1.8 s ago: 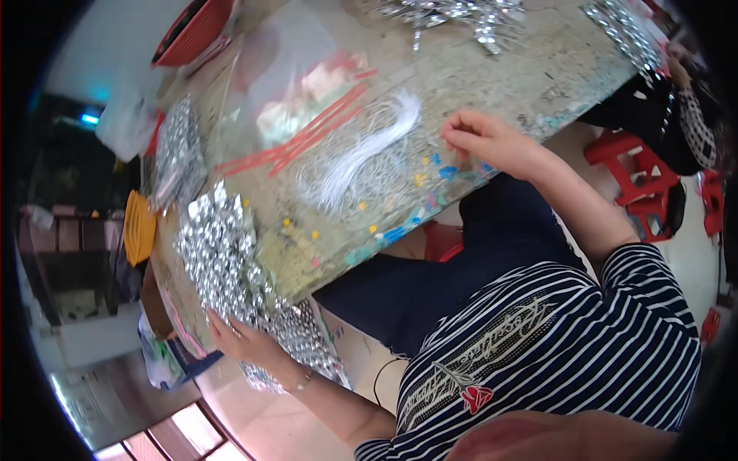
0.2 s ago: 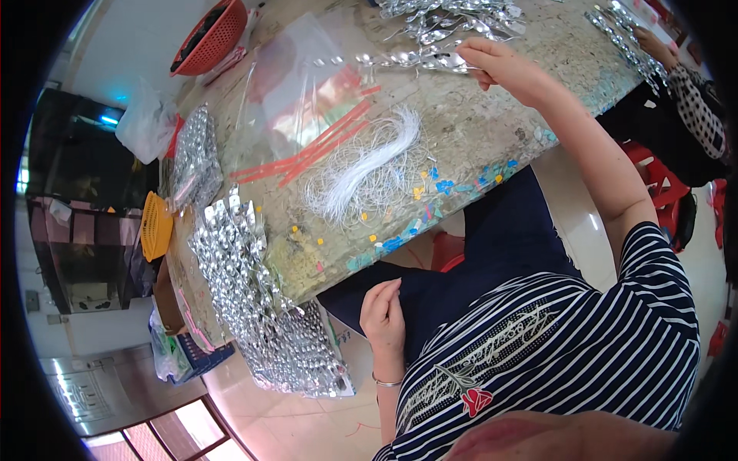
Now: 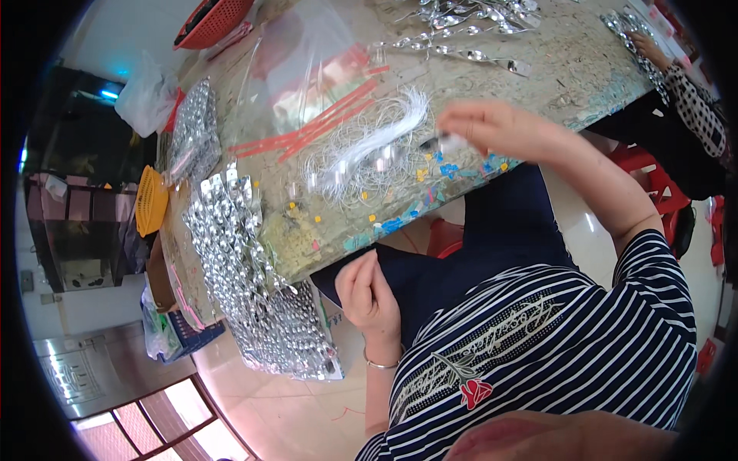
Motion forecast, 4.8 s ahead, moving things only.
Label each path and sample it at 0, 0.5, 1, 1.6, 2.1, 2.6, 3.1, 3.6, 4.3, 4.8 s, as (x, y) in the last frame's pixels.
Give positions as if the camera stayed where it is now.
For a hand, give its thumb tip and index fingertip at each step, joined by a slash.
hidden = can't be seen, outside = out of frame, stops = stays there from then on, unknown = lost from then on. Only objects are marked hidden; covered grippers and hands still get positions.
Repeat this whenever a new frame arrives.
twisted silver metal strip: (378, 159) (421, 247) (412, 253) (375, 252) (358, 260) (378, 256) (375, 247) (406, 248) (393, 253) (384, 256)
thin white string: hidden hidden hidden (396, 204) (398, 230) (405, 253) (402, 236) (407, 241) (401, 235) (402, 232)
left hand: (378, 265)/(376, 254) (426, 259)/(425, 251) (416, 266)/(420, 267) (393, 253)/(390, 237) (380, 258)/(384, 248) (395, 259)/(401, 251) (384, 255)/(388, 239) (410, 258)/(416, 243) unknown
right hand: (448, 130)/(444, 137) (419, 169)/(419, 177) (398, 110)/(396, 105) (409, 197)/(408, 190) (424, 207)/(425, 206) (419, 252)/(396, 221) (416, 227)/(416, 229) (407, 231)/(407, 237) (419, 229)/(419, 234) (422, 223)/(423, 226)

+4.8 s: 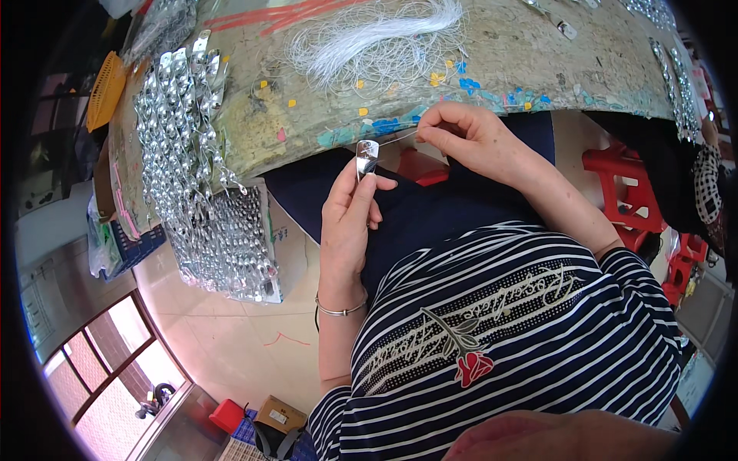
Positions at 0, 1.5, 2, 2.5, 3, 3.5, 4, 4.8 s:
twisted silver metal strip: (366, 165) (373, 165) (385, 166) (368, 198) (350, 232) (333, 265) (338, 249) (324, 275)
thin white string: (397, 139) (391, 148) (382, 148) (380, 145) (392, 175) (389, 196) (423, 182) (426, 153)
left hand: (370, 176)/(371, 156) (383, 180)/(382, 160) (393, 182)/(386, 152) (397, 189)/(390, 163) (392, 194)/(388, 166) (386, 170)/(390, 161) (400, 178)/(401, 183) (400, 156)/(408, 152)
right hand: (425, 135)/(423, 140) (414, 150)/(416, 148) (402, 156)/(406, 152) (396, 163)/(397, 152) (395, 160)/(397, 166) (398, 176)/(400, 173) (443, 170)/(436, 163) (456, 130)/(454, 131)

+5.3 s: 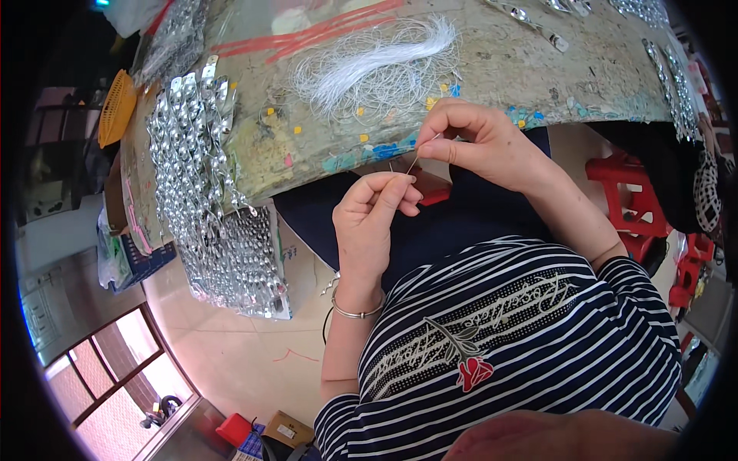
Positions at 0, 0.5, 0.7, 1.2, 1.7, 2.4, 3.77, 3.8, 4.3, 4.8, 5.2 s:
thin white string: (412, 165) (418, 163) (413, 173) (410, 178) (400, 170) (410, 179) (406, 176) (404, 176) (394, 172) (403, 182) (392, 178)
right hand: (425, 152)/(426, 149) (422, 141)/(412, 151) (418, 162)/(413, 164) (415, 172)/(415, 172) (421, 157)/(406, 159) (418, 171)/(414, 176) (423, 180)/(423, 180) (421, 184)/(420, 181) (418, 188)/(417, 184) (401, 174)/(407, 177) (411, 178)/(409, 174)

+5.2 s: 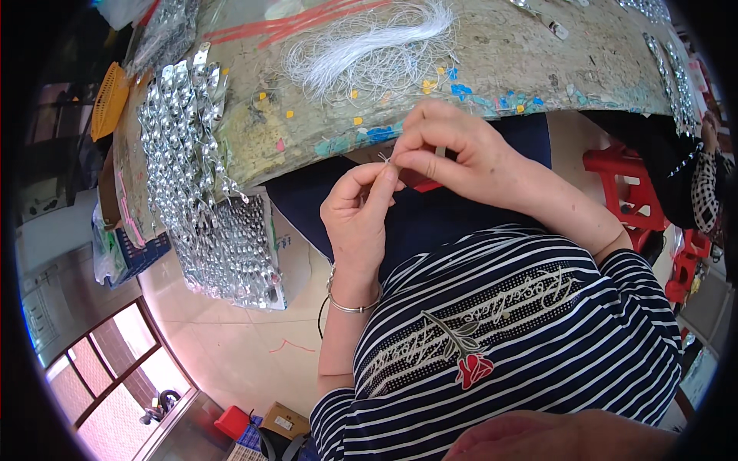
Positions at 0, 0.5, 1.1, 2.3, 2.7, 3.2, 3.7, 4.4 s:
twisted silver metal strip: (331, 274) (335, 270) (330, 276) (330, 283) (327, 282) (328, 279) (329, 271) (371, 224)
thin white string: (387, 160) (396, 162) (389, 162) (397, 163) (403, 166) (414, 177) (427, 197) (412, 168)
left hand: (391, 174)/(392, 166) (396, 174)/(396, 169) (386, 170)/(390, 166) (395, 175)/(393, 165) (404, 178)/(403, 173) (405, 186)/(405, 180) (415, 202)/(417, 203) (378, 234)/(379, 221)
right hand: (408, 161)/(406, 156) (411, 164)/(411, 158) (406, 164)/(406, 164) (408, 162)/(409, 164) (406, 156)/(405, 167) (410, 147)/(419, 161) (427, 185)/(431, 184) (444, 129)/(451, 140)

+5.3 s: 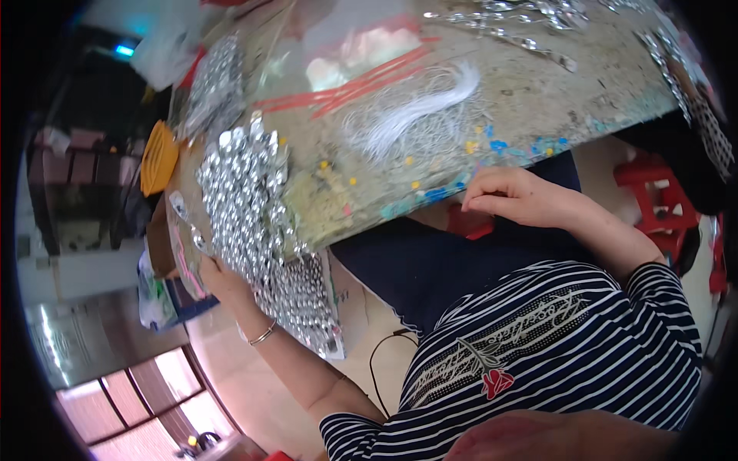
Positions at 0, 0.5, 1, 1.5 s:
twisted silver metal strip: (201, 242) (224, 267) hidden hidden
twisted silver metal strip: (521, 43) (521, 43) (520, 29) (481, 206)
left hand: (220, 256)/(218, 251) (226, 265)/(222, 245) (299, 254)/(300, 238) (475, 216)/(458, 188)
right hand: (479, 204)/(473, 206) (538, 80)/(535, 71) (576, 58)/(571, 61) (518, 179)/(515, 180)

